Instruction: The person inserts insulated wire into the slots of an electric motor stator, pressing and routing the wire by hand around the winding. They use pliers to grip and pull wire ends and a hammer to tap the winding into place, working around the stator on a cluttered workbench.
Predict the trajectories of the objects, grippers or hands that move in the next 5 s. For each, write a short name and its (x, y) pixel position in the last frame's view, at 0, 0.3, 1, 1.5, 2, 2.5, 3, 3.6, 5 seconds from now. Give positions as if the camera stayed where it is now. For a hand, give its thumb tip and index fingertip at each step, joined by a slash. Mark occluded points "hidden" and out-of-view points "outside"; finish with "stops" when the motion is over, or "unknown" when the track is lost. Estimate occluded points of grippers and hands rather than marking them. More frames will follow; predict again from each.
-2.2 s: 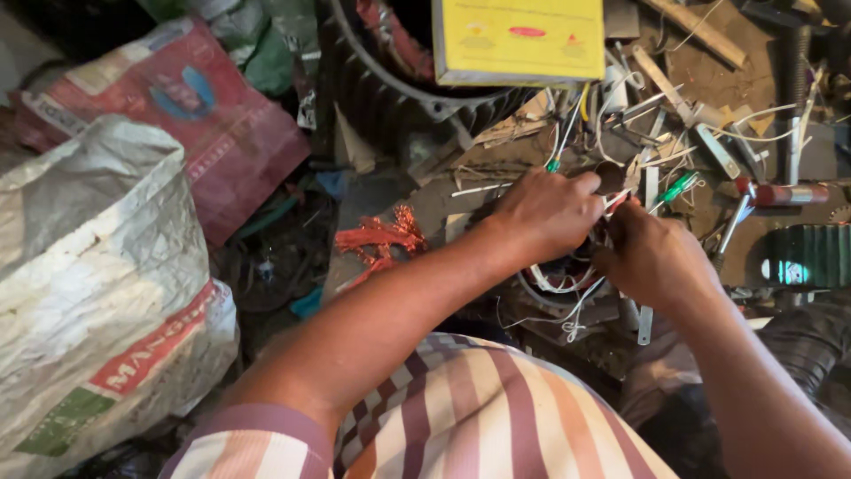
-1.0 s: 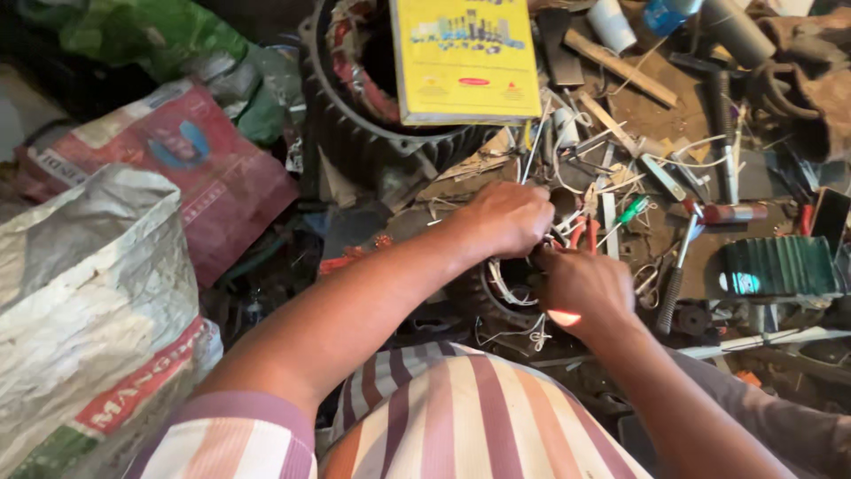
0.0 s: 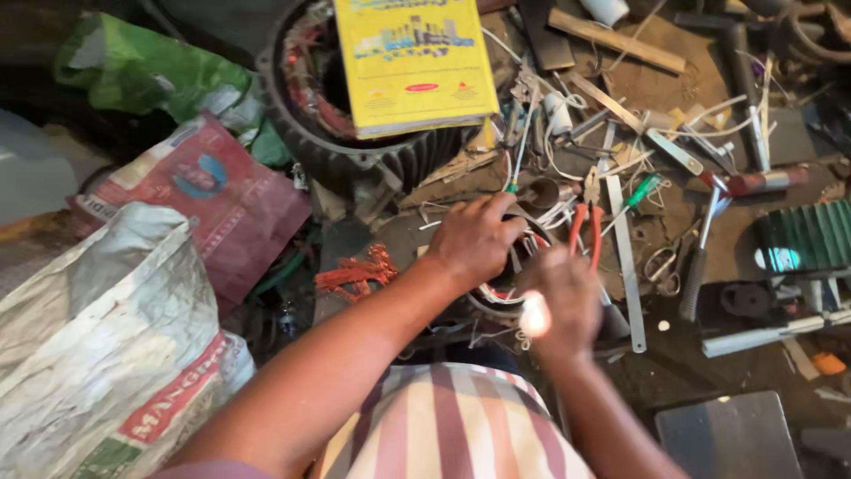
white binding cord: (516, 259) (507, 273) (536, 284) (674, 355) (624, 331) (554, 280) (536, 297) (563, 286) (535, 283)
left hand: (506, 237)/(514, 229) (502, 247)/(512, 233) (516, 239)/(502, 245) (504, 255)/(494, 263) (500, 291)/(504, 277) (498, 294)/(499, 287) (517, 294)/(517, 287) (519, 282)/(521, 271) (513, 293)/(514, 285)
right hand: (549, 253)/(532, 281) (495, 290)/(492, 313) (619, 255)/(590, 271) (775, 374)/(778, 353) (723, 300)/(742, 270) (599, 242)/(589, 247) (572, 187)/(563, 196) (598, 307)/(599, 294) (553, 233)/(548, 219)

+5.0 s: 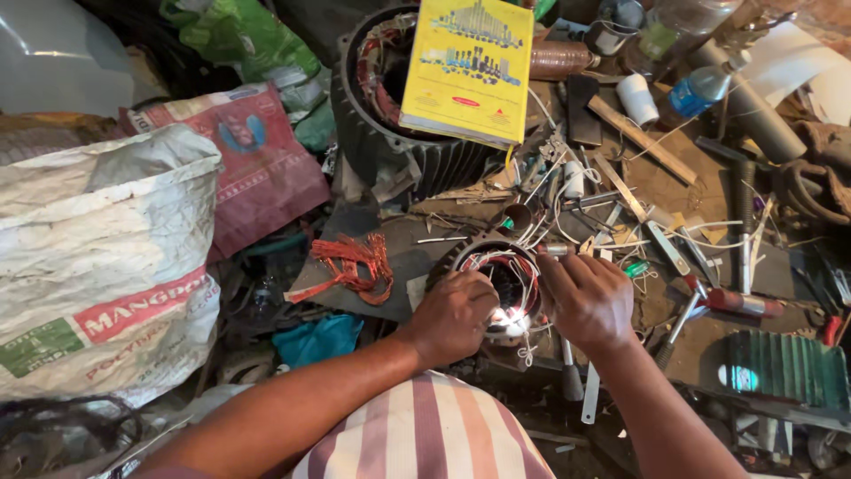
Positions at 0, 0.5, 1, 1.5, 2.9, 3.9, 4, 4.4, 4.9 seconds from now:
right hand: (540, 272)/(540, 257) (528, 273)/(522, 258) (527, 258)/(517, 240) (518, 248)/(505, 234) (535, 308)/(545, 306) (535, 266)/(528, 252) (532, 270)/(523, 254) (520, 258)/(513, 245) (513, 244)/(506, 234)

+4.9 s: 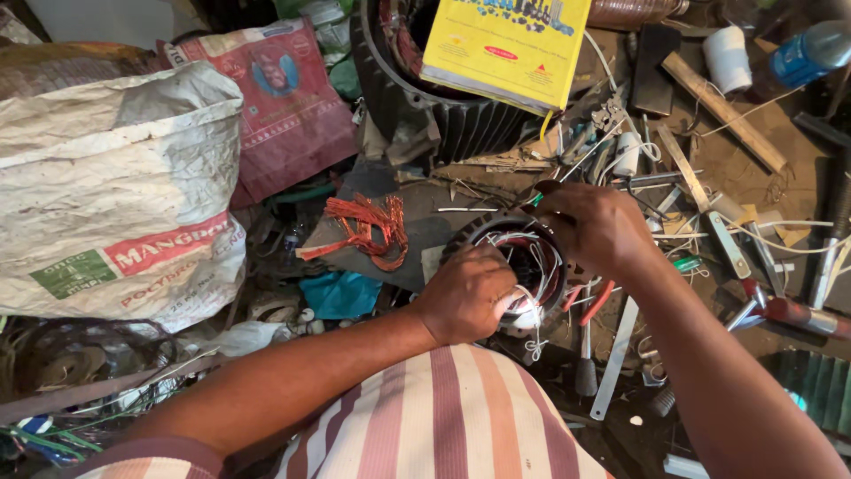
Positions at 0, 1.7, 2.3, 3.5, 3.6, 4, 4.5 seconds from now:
white binding cord: (523, 301) (542, 215) (558, 353) (537, 206) (528, 206) (514, 219) (520, 224)
left hand: (516, 296)/(503, 296) (552, 204)/(530, 204) (544, 194)/(533, 213) (547, 202)/(529, 195) (518, 209)/(495, 199) (499, 258)/(512, 238) (504, 246)/(520, 229)
right hand: (544, 223)/(538, 210) (502, 256)/(504, 261) outside (523, 230)/(532, 216) (523, 251)/(528, 242) (528, 204)/(537, 196) (525, 208)/(535, 200)

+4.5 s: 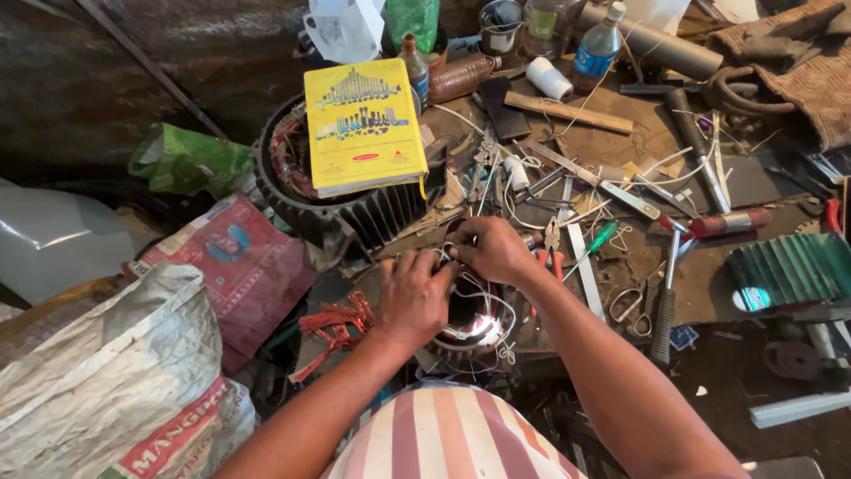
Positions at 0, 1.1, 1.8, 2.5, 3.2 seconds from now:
white binding cord: (455, 266) (507, 344) (516, 351) (567, 305) (515, 313)
left hand: (447, 289)/(454, 270) (454, 283)/(454, 269) (432, 283)/(436, 270) (492, 314)/(477, 327) (483, 322)/(472, 329)
right hand: (454, 252)/(459, 242) (522, 395)/(522, 394) (500, 424)/(522, 433) (612, 301)/(610, 297) (566, 271)/(582, 284)

